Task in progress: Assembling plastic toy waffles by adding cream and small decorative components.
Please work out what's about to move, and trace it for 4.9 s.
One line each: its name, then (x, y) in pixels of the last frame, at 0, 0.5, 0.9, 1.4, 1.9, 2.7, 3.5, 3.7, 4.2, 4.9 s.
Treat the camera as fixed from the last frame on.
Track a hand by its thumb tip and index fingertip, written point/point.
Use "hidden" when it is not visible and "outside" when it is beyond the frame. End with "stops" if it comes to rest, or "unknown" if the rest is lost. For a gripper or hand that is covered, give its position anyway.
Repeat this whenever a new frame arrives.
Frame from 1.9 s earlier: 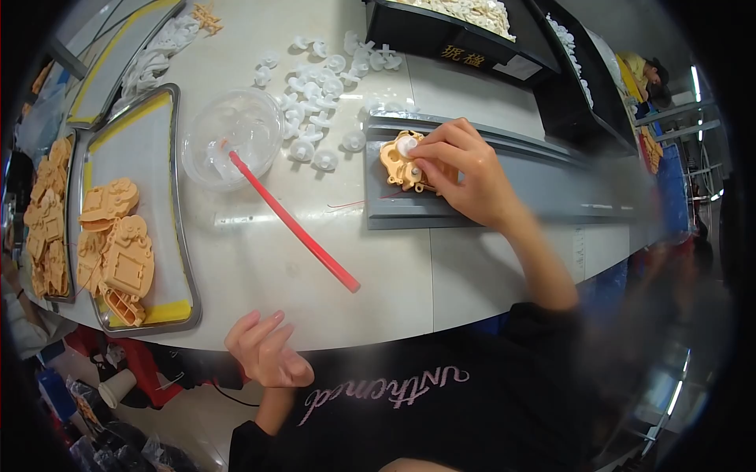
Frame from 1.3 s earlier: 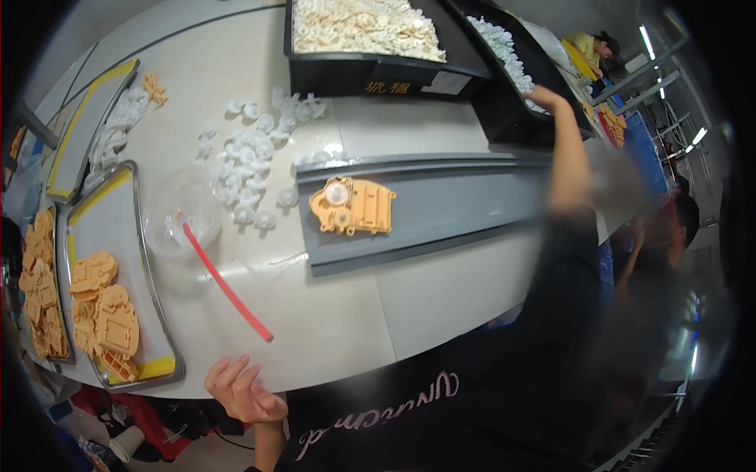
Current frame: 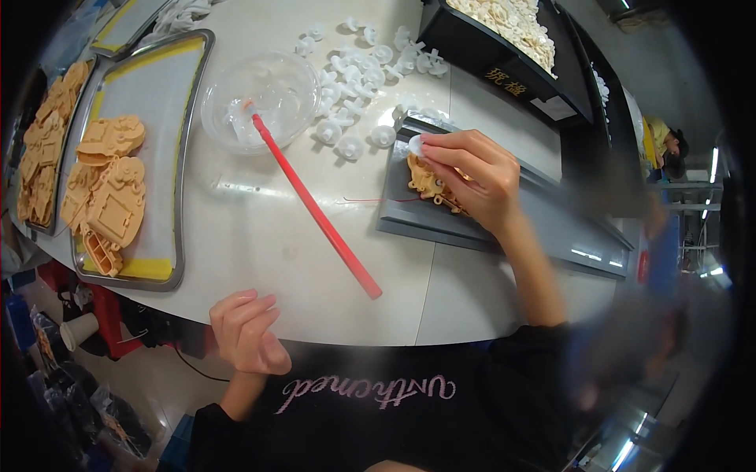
white plastic gear: (417, 145) (419, 156) (427, 170) (454, 173) (459, 173) (451, 173) stops
small cream plastic piece: hidden hidden hidden hidden hidden hidden (496, 15) (516, 24) (421, 284) (458, 246)
right hand: (430, 161)/(430, 152) (444, 175)/(434, 164) (460, 190)/(436, 180) (468, 196)/(454, 181) (466, 175)/(459, 158) (470, 36)/(469, 30) (496, 18)/(496, 10) (519, 26)/(514, 20) (438, 298)/(440, 286) (464, 254)/(468, 245)

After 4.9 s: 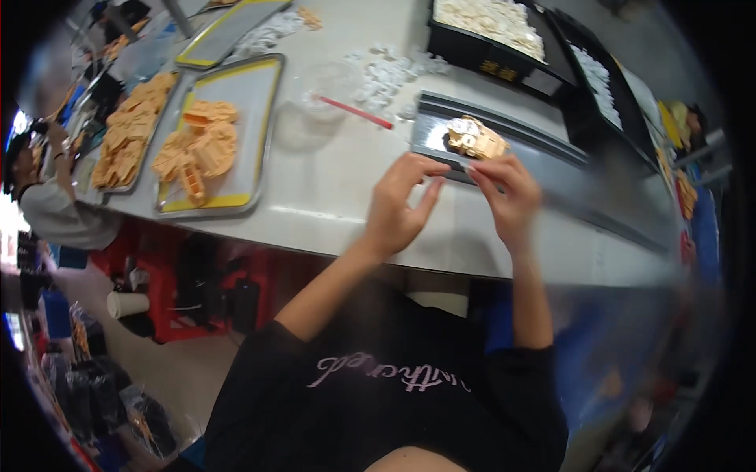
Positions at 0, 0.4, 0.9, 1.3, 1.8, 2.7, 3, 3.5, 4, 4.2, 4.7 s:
orange plastic toy housing: (475, 138) (475, 138) (475, 138) (475, 138) (475, 138) (478, 139) (472, 139) (476, 133) (424, 181) (390, 207) (348, 221)
translucent white plastic gear: hidden hidden hidden hidden hidden (469, 126) (464, 127) (467, 121) (416, 157) (383, 183) (338, 199)
white plastic gear: (457, 126) (457, 126) (457, 126) (457, 126) (457, 126) (460, 125) (452, 126) (452, 121) (399, 154) (369, 178) (331, 191)
small cream plastic piece: (468, 169) (464, 137) (469, 127) (468, 129) (467, 128) (468, 132) (455, 133) (453, 128) (396, 161) (362, 187) (330, 202)
red-handled brush: (356, 112) (356, 112) (356, 112) (356, 112) (356, 112) (356, 112) (356, 112) (356, 112) (356, 112) (356, 112) (359, 68)
left hand: (439, 181)/(444, 171) (429, 189)/(436, 182) (436, 193)/(440, 186) (440, 198)/(441, 188) (438, 196)/(442, 188) (435, 197)/(441, 189) (437, 198)/(443, 191) (439, 188)/(445, 183) (390, 174)/(426, 158) (352, 201)/(389, 183) (316, 217)/(348, 197)
right hand: (475, 177)/(475, 166) (470, 142)/(469, 134) (477, 133)/(477, 126) (477, 136)/(475, 129) (477, 136)/(473, 128) (483, 158)/(497, 124) (481, 145)/(486, 129) (500, 128)/(494, 128) (456, 191)/(450, 181) (434, 203)/(448, 181) (365, 80)/(374, 78)

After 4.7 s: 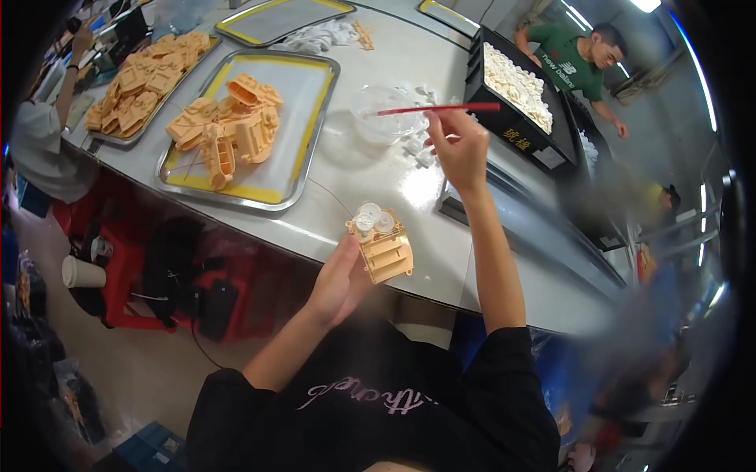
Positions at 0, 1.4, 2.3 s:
orange plastic toy housing: (382, 244) (397, 235) hidden
translucent white plastic gear: (384, 222) (397, 208) hidden
white plastic gear: (370, 212) (381, 202) hidden
small cream plastic piece: (365, 222) (377, 213) hidden
red-handled brush: (435, 107) (474, 258) (460, 276)
left hand: (352, 234)/(380, 221) (368, 225)/(389, 207) unknown
right hand: (425, 117)/(430, 117) (532, 264)/(495, 266) (506, 308)/(480, 299)

